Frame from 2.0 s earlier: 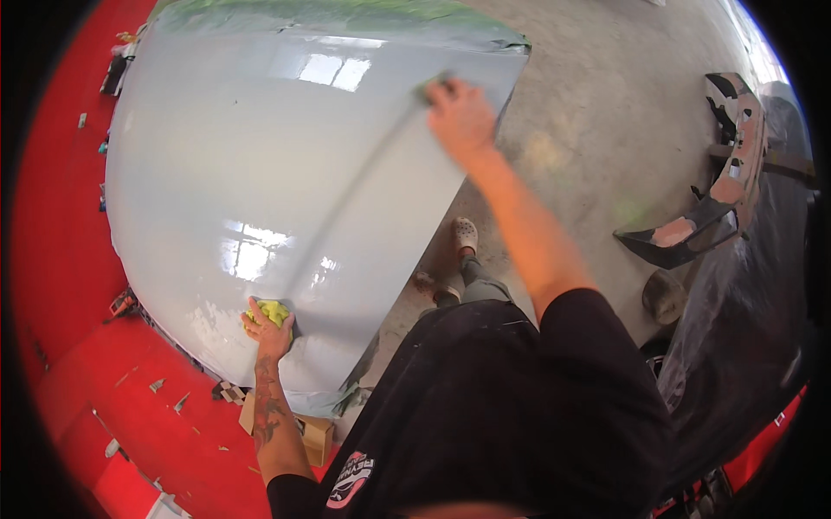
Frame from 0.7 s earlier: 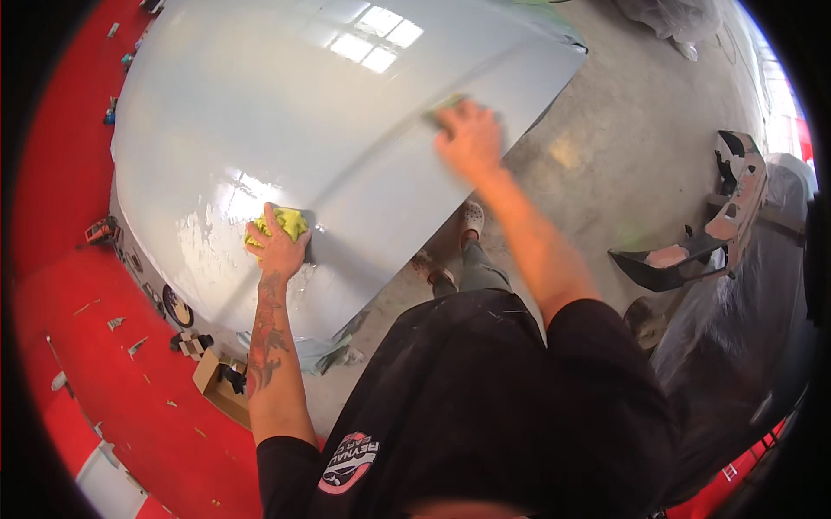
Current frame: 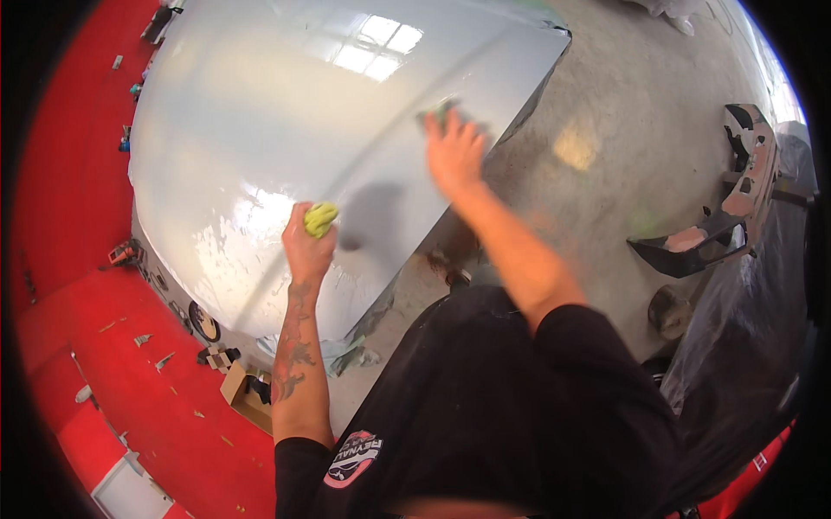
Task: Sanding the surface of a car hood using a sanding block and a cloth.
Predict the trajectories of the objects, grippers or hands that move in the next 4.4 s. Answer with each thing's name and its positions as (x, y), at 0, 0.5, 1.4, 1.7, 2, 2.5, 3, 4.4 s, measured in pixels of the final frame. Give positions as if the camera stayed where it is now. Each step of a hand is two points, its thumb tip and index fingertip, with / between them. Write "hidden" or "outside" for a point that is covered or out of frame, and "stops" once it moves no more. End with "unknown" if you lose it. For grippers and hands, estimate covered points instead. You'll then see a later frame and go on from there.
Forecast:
green and black sanding block: (440, 114) (459, 92) (421, 168) (448, 145) (484, 109) (506, 93) (542, 60) (434, 115)
yellow cloth: (319, 218) (273, 240) (282, 248) (282, 248) (282, 248) (282, 248) (282, 248) (284, 238)
left hand: (328, 222)/(315, 208) (292, 242)/(266, 221) (349, 217)/(349, 181) (368, 212)/(367, 174) (388, 204)/(385, 165) (403, 189)/(392, 152) (405, 188)/(393, 151) (314, 251)/(263, 231)
right hand: (430, 150)/(425, 122) (450, 117)/(447, 93) (440, 198)/(422, 178) (457, 172)/(450, 149) (488, 135)/(484, 112) (502, 115)/(506, 91) (532, 75)/(542, 59) (432, 139)/(425, 127)

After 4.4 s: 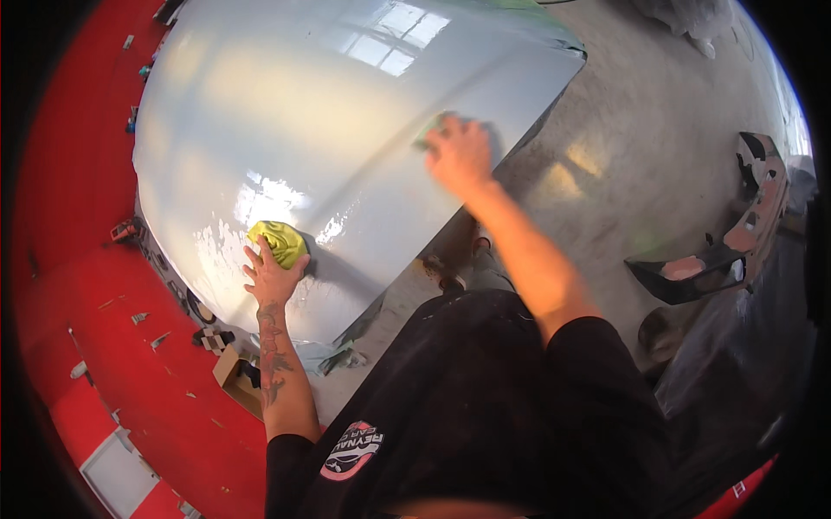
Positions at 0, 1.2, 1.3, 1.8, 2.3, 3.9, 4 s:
green and black sanding block: (435, 131) (415, 122) (434, 108) (474, 95) (445, 126) (348, 214) (362, 197)
yellow cloth: (279, 243) (284, 238) (284, 238) (283, 239) (280, 241) (303, 241) (304, 242)
left hand: (308, 256)/(259, 233) (314, 255)/(268, 226) (314, 254)/(269, 225) (312, 257)/(268, 227) (309, 258)/(264, 229) (321, 260)/(294, 235) (321, 261)/(293, 235)
right hand: (431, 156)/(425, 143) (406, 152)/(400, 139) (417, 138)/(413, 125) (465, 116)/(466, 99) (428, 154)/(430, 138) (368, 216)/(360, 210) (373, 210)/(365, 204)

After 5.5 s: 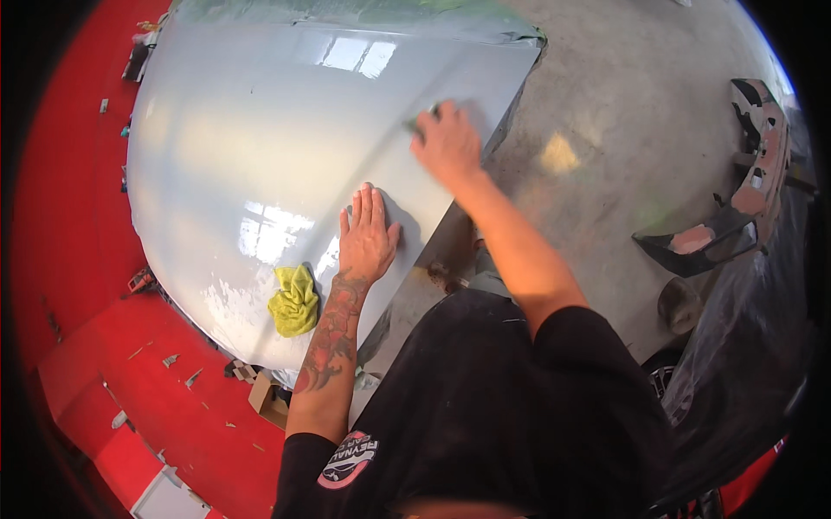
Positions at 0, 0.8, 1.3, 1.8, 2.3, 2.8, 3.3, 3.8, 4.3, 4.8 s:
green and black sanding block: (426, 121) (481, 60) (452, 98) (386, 171) (369, 194) (345, 238) (422, 134) (431, 151) (359, 215) (449, 127)
yellow cloth: (293, 300) (293, 300) (297, 284) stops
left hand: (393, 225)/(373, 191) (399, 227)/(381, 191) (314, 287)/(289, 264) (317, 292)/(292, 273) (318, 293)/(295, 272) (317, 296)/(293, 273) (314, 302)/(289, 278) (312, 307)/(288, 282) (320, 296)/(296, 275) (332, 278)/(305, 258)
right hand: (419, 137)/(423, 122) (480, 76)/(474, 64) (449, 122)/(441, 108) (397, 186)/(387, 175) (380, 208)/(372, 195) (358, 257)/(348, 246) (426, 145)/(424, 128) (440, 158)/(436, 139) (374, 229)/(361, 214) (450, 146)/(448, 123)

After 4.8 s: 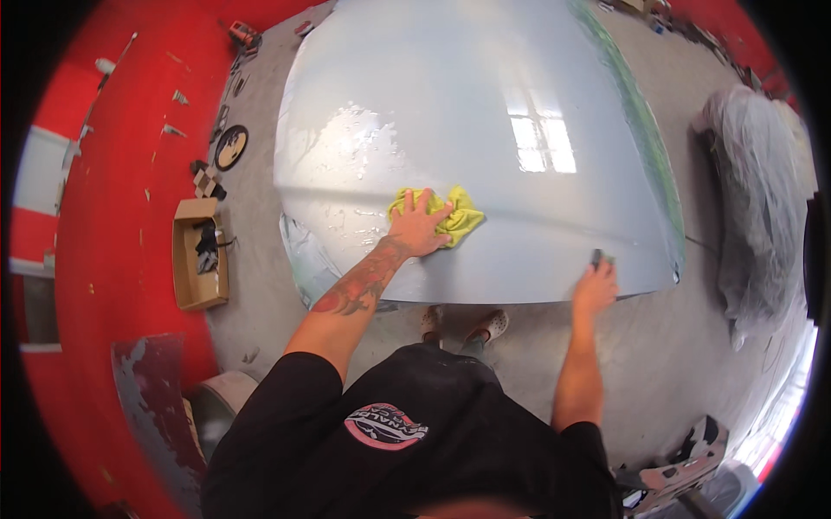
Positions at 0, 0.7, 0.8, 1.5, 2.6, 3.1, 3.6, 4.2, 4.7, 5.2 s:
green and black sanding block: (601, 261) (520, 264) (448, 271) (455, 245) (557, 262) (609, 267) (645, 252) (625, 259) (636, 264) (522, 200)
yellow cloth: (445, 214) (430, 242) (425, 240) (390, 241) (417, 250) stops
left hand: (448, 238)/(448, 204) (440, 264)/(444, 234) (433, 259)/(437, 228) (384, 264)/(385, 230) (509, 254)/(517, 223) unknown
right hand: (589, 269)/(602, 258) (511, 276)/(519, 259) (446, 290)/(449, 271) (470, 263)/(470, 244) (553, 283)/(558, 265) (603, 277)/(618, 265) (635, 259)/(647, 250) (613, 270)/(628, 259) (626, 277)/(639, 262) (523, 216)/(522, 202)

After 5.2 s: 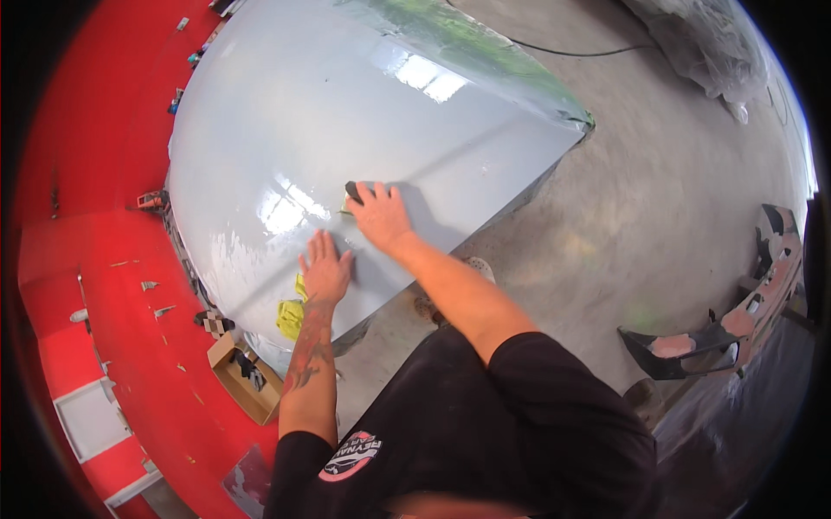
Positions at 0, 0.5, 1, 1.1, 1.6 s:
green and black sanding block: (352, 197) (381, 174) (532, 123) (520, 135) (518, 156)
yellow cloth: (291, 314) (302, 300) (305, 290) stops
left hand: (347, 254)/(324, 233) (321, 299)/(291, 287) (331, 305)/(303, 280) (329, 304)/(303, 276) (330, 312)/(305, 278)
right hand: (363, 210)/(354, 199) (398, 180)/(389, 165) (528, 141)/(531, 119) (517, 156)/(520, 133) (515, 175)/(518, 153)

